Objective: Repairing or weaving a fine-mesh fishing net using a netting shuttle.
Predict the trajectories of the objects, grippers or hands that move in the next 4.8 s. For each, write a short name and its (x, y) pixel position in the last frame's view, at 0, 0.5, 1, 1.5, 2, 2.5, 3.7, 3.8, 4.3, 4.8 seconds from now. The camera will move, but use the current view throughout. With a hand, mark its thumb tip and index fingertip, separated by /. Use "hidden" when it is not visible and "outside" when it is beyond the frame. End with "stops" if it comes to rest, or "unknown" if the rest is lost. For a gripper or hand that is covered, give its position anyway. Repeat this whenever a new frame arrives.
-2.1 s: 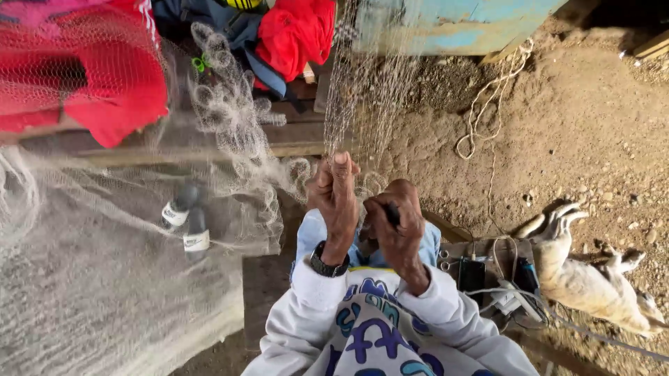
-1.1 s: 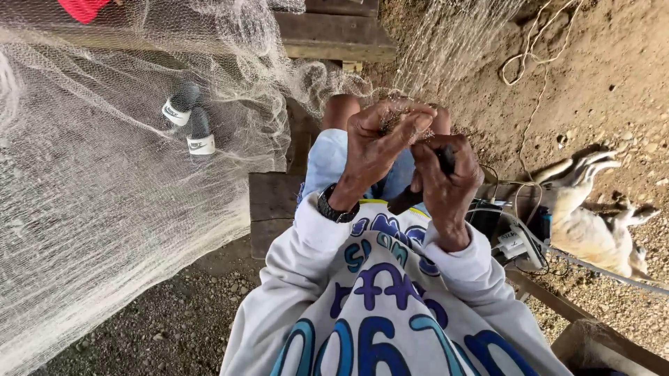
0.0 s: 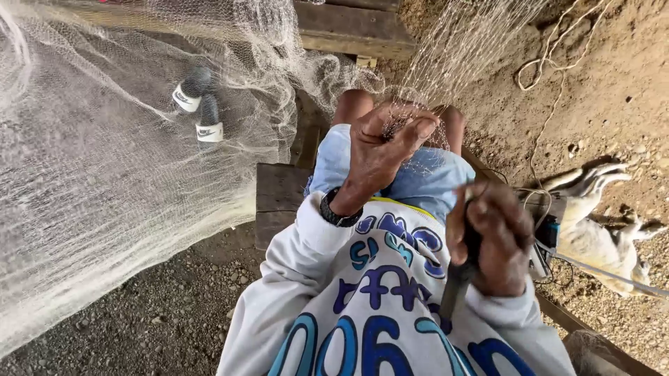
black-handled knife: (462, 261) (475, 213) (478, 211) (479, 210) (500, 214) (489, 215) stops
white fine-mesh fishing net: (420, 107) (427, 107) (427, 107) (427, 108) (432, 112) (436, 108) stops
left hand: (425, 134)/(426, 123) (442, 138)/(441, 124) (446, 134)/(443, 117) (436, 132)/(439, 120) (421, 133)/(436, 122) (413, 133)/(443, 127) (389, 131)/(433, 128) (369, 114)/(399, 123) (379, 110)/(447, 121) (452, 140)/(431, 114)
right hand: (473, 208)/(456, 189) (468, 140)/(451, 115) (471, 135)/(453, 112) (470, 135)/(455, 113) (489, 130)/(483, 107) (474, 140)/(461, 119) (479, 144)/(465, 121) (477, 143)/(465, 122) (478, 140)/(468, 120) (479, 137)/(471, 120)

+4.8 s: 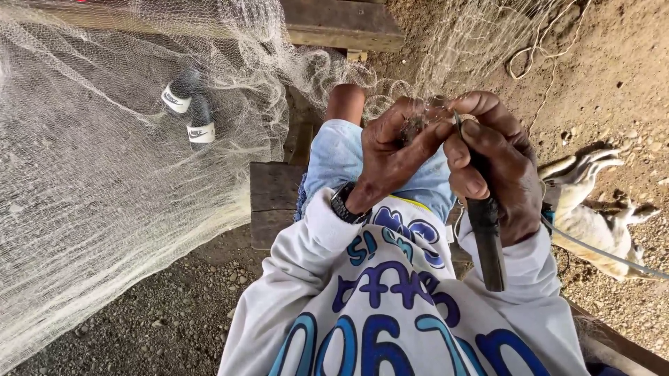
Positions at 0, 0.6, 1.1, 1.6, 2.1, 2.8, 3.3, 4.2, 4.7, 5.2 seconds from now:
black-handled knife: (482, 207) (494, 211) (475, 210) (477, 211) (486, 194) (473, 181) (466, 186) (448, 172) (441, 174) (428, 182)
white fine-mesh fishing net: (429, 102) (422, 101) (426, 103) (428, 104) (431, 103) (499, 98) (559, 73) (441, 89) (433, 92) (420, 104)
left hand: (442, 131)/(418, 106) (435, 127)/(428, 119) (415, 138)/(416, 125) (387, 132)/(415, 114) (447, 131)/(437, 126) (453, 145)/(461, 124) (577, 46)/(607, 1) (450, 80)/(459, 91) (431, 88)/(431, 112) (432, 126)/(433, 120)
right hand: (468, 128)/(460, 110) (484, 128)/(473, 106) (461, 133)/(451, 117) (462, 135)/(454, 117) (497, 117)/(483, 88) (493, 123)/(496, 119) (501, 140)/(498, 148) (467, 135)/(466, 143) (455, 136)/(455, 143) (436, 142)/(440, 149)

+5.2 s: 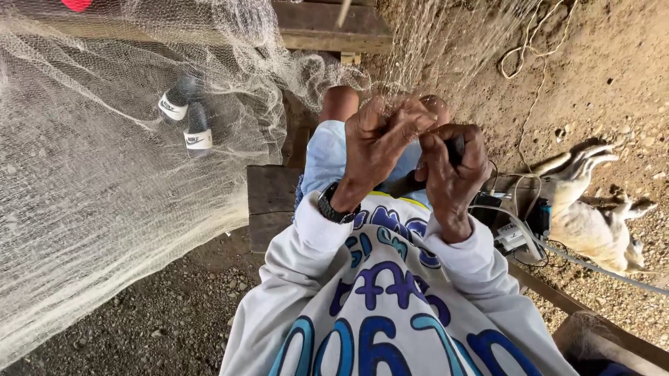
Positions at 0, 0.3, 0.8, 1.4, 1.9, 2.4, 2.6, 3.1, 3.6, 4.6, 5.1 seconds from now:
black-handled knife: (423, 173) (422, 176) (435, 271) (446, 210) (448, 202) (449, 200) (452, 201) (479, 181) (460, 204) (484, 166) (463, 206)
white fine-mesh fishing net: (412, 96) (414, 103) (392, 98) (391, 105) (391, 107) (396, 104) (395, 105) (399, 111) (395, 107) (408, 110) (400, 108)
left hand: (424, 115)/(425, 110) (430, 120)/(439, 100) (390, 126)/(399, 107) (377, 140)/(399, 119) (368, 132)/(400, 113) (367, 119)/(413, 109) (382, 123)/(405, 98) (414, 137)/(390, 117) (325, 211)/(367, 127) (410, 134)/(420, 121) (382, 135)/(420, 120)
right hand: (429, 134)/(434, 140) (430, 137)/(432, 136) (438, 218)/(419, 220) (438, 140)/(424, 112) (431, 131)/(416, 110) (433, 127)/(418, 109) (437, 127)/(421, 109) (463, 103)/(455, 86) (437, 132)/(421, 113) (476, 93)/(467, 77) (435, 137)/(423, 116)

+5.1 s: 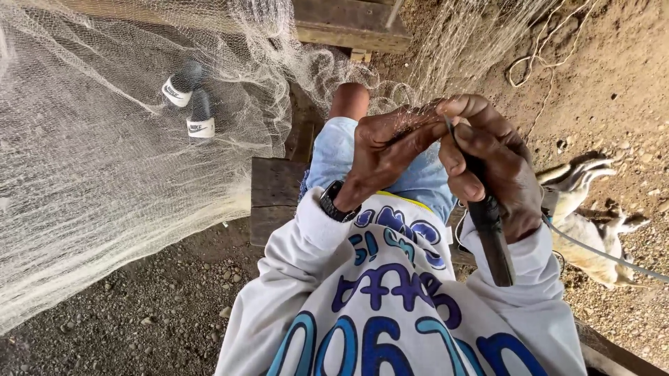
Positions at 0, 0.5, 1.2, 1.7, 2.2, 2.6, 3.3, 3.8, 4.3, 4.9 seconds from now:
black-handled knife: (483, 207) (483, 205) (485, 203) (496, 191) (480, 204) (479, 202) (481, 204) (477, 202) (481, 203) (482, 206)
left hand: (404, 131)/(442, 119) (428, 135)/(442, 119) (434, 128)/(430, 112) (435, 127)/(439, 120) (428, 138)/(409, 107) (428, 143)/(401, 105) (433, 123)/(432, 116) (435, 132)/(414, 107) (434, 128)/(428, 115) (394, 161)/(423, 107)
right hand: (459, 135)/(448, 113) (462, 132)/(450, 114) (469, 128)/(460, 106) (486, 111)/(478, 95) (462, 132)/(450, 109) (461, 129)/(451, 109) (465, 130)/(450, 103) (462, 127)/(445, 108) (466, 128)/(455, 108) (472, 129)/(461, 105)

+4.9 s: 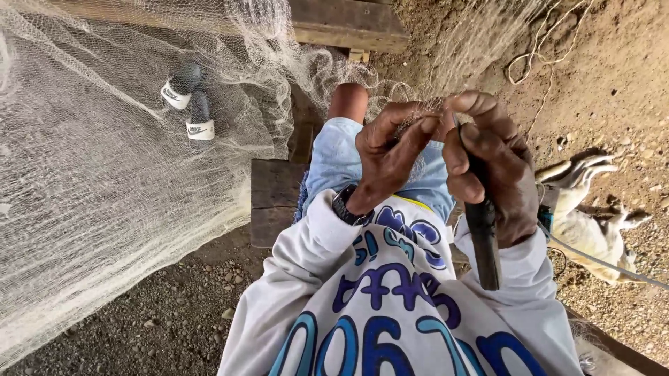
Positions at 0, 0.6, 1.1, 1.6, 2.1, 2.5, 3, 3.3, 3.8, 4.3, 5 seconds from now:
black-handled knife: (480, 208) (476, 203) (483, 206) (479, 187) (477, 166) (486, 195) (493, 184) (468, 177) (451, 176) (443, 175) (429, 178)
white fine-mesh fishing net: (429, 102) (429, 102) (431, 102) (416, 103) (468, 104) (507, 118) (500, 75) (458, 90) (440, 82) (428, 91) (411, 97)
left hand: (391, 164)/(420, 110) (431, 127)/(423, 108) (422, 126)/(417, 113) (408, 120)/(417, 116) (449, 138)/(461, 132) (437, 58)/(507, 58) (495, 32)/(518, 23) (448, 96)/(456, 90) (428, 68)/(441, 48) (429, 76)/(413, 111) (423, 107)/(427, 93)
right hand: (470, 132)/(458, 107) (462, 126)/(452, 106) (482, 129)/(470, 102) (492, 113)/(478, 91) (471, 117)/(477, 101) (488, 159)/(494, 159) (512, 146)/(511, 152) (478, 136)/(480, 143) (469, 139)/(469, 144) (455, 139)/(454, 145) (435, 135)/(434, 134)

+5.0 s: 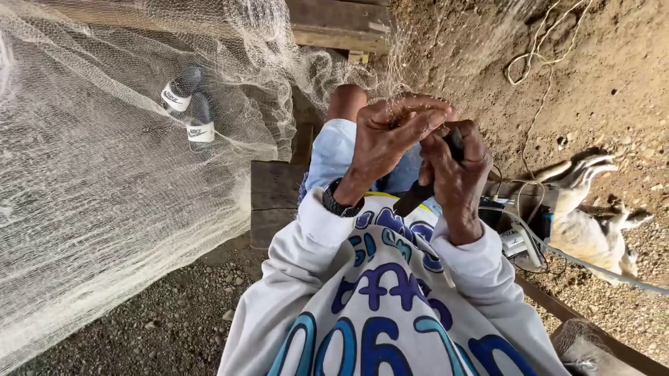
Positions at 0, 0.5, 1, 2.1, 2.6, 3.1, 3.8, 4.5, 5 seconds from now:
black-handled knife: (429, 180) (444, 274) (461, 223) (463, 210) (466, 211) (498, 188) (475, 216) stops
white fine-mesh fishing net: (410, 99) (407, 98) (413, 108) stops
left hand: (422, 109)/(426, 95) (406, 116)/(412, 97) (414, 135)/(424, 111) (378, 120)/(402, 113) (379, 121)/(411, 113) (427, 146)/(423, 131) (378, 141)/(431, 124) (375, 138)/(432, 126) (374, 145)/(437, 130)
right hand: (435, 137)/(434, 136) (450, 216)/(429, 226) (471, 161)/(455, 136) (453, 135)/(437, 116) (456, 137)/(441, 117) (486, 114)/(477, 112) (455, 141)/(442, 121) (458, 138)/(446, 121) (456, 145)/(444, 123)

